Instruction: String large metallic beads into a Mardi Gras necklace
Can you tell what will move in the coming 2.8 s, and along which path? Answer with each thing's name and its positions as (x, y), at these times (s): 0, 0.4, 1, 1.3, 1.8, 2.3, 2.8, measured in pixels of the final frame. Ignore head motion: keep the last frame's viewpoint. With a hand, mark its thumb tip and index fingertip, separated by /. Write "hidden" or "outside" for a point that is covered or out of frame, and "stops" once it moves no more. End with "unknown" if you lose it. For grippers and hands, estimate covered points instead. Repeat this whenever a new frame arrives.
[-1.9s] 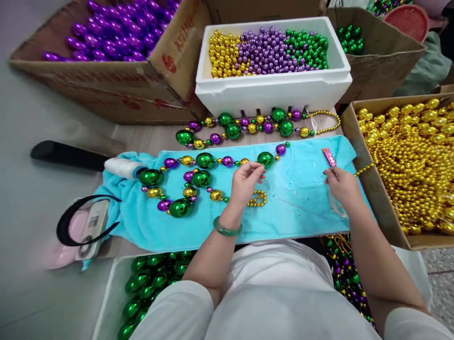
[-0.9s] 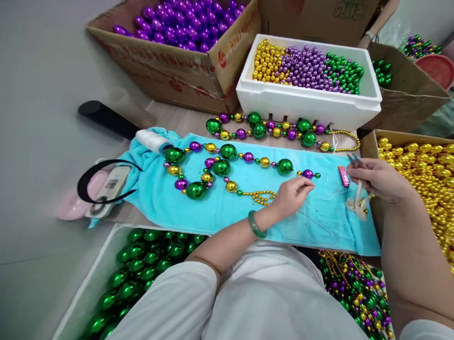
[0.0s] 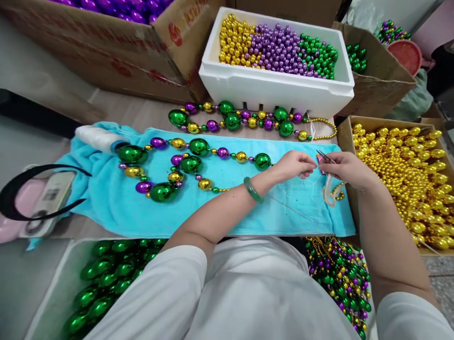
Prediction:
large green, purple and gold bead necklace: (191, 164) (191, 164) (196, 162) (195, 162) (194, 162) (173, 167) (148, 177)
small thread snips with cloth loop: (328, 160) (329, 161) (315, 178) (314, 179) (314, 172) (314, 191) (314, 191)
left hand: (315, 166)/(316, 168) (313, 165)/(312, 166) (315, 165)/(307, 165) (314, 169)/(309, 170) (311, 161)/(306, 162) (280, 135)/(278, 136) (268, 130)/(266, 134)
right hand: (316, 168)/(322, 171) (320, 161)/(322, 165) (318, 169)/(307, 175) (318, 170)/(309, 177) (308, 171)/(307, 160) (322, 159)/(322, 157) (251, 159)/(254, 155)

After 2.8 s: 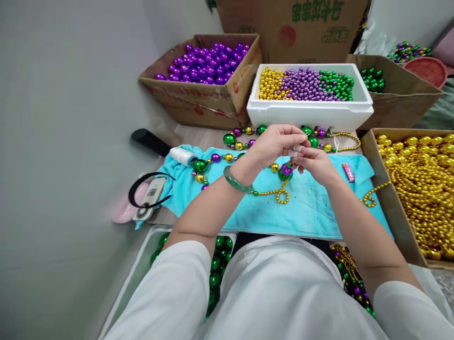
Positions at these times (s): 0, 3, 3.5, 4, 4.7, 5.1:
large green, purple and gold bead necklace: (231, 170) hidden hidden (263, 156) (250, 156) (252, 155)

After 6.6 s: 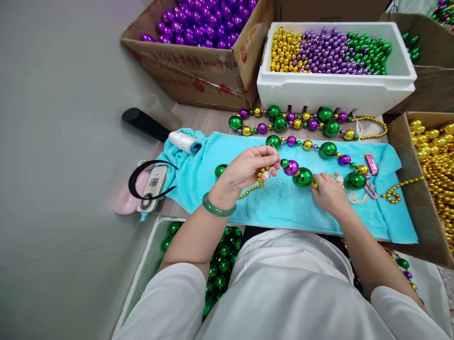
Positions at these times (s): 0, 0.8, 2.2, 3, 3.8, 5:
large green, purple and gold bead necklace: (307, 145) (309, 145) (308, 145) (308, 146) (306, 147) (290, 144)
left hand: (282, 159)/(276, 160) (307, 196)/(308, 200) (298, 183)/(296, 183) (298, 188)/(300, 192) (296, 190)/(295, 192) (283, 185)/(283, 194)
right hand: (315, 187)/(311, 178) (308, 182)/(298, 185) (305, 201)/(303, 204) (300, 190)/(298, 192) (299, 199)/(297, 197) (302, 193)/(304, 195)

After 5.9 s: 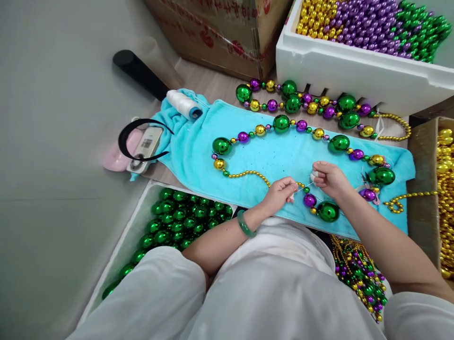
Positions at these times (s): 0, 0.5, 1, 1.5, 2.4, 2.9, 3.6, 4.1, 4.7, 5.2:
left hand: (300, 184)/(296, 191) (299, 192)/(295, 199) (310, 188)/(308, 194) (326, 168)/(323, 167) (301, 166)/(296, 169) (300, 175)/(297, 173) (304, 167)/(302, 171) (298, 181)/(300, 186) (294, 169)/(292, 174) (307, 164)/(300, 173)
right hand: (311, 165)/(320, 170) (309, 162)/(320, 163) (325, 142)/(333, 146) (339, 135)/(344, 140) (315, 148)/(324, 153) (306, 150)/(313, 154) (305, 153)/(313, 158) (306, 166)/(315, 169) (302, 169)/(308, 175) (311, 162)/(318, 166)

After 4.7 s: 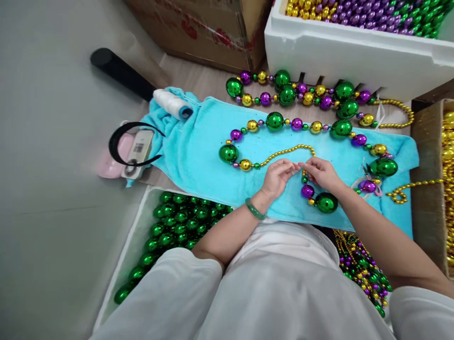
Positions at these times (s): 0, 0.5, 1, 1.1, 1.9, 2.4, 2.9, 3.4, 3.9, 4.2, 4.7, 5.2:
left hand: (292, 165)/(290, 171) (305, 160)/(298, 169) (301, 162)/(294, 170) (299, 160)/(293, 169) (308, 176)/(304, 179) (307, 177)/(302, 180) (300, 176)/(303, 181) (306, 173)/(304, 177) (313, 174)/(306, 177) (306, 179)/(303, 179) (300, 179)/(302, 179) (301, 173)/(303, 175)
right hand: (300, 165)/(307, 171) (309, 157)/(317, 161) (317, 153)/(324, 156) (317, 152)/(326, 155) (322, 148)/(327, 153) (327, 147)/(332, 152) (320, 153)/(331, 156) (321, 153)/(330, 156) (285, 186)/(283, 187) (275, 197)/(275, 198) (279, 207)/(278, 205) (307, 178)/(302, 172)

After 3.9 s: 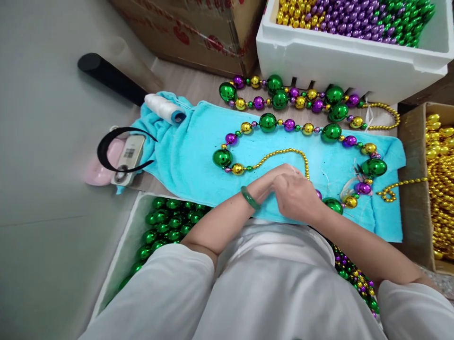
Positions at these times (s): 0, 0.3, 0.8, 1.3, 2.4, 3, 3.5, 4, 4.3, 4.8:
left hand: (306, 176)/(300, 179) (300, 181)/(297, 182) (294, 181)/(296, 181) (294, 176)/(296, 177) (290, 177)/(293, 179) (292, 178)/(294, 181) (289, 178)/(291, 181) (285, 178)/(286, 180) (278, 176)/(277, 178) (274, 186)/(272, 183)
right hand: (279, 188)/(277, 190) (270, 200)/(270, 200) (274, 210)/(273, 207) (300, 181)/(296, 175) (304, 172)/(306, 174) (313, 157)/(322, 161) (312, 159)/(319, 161) (310, 166)/(314, 167) (314, 166)/(318, 168) (318, 169)/(318, 168)

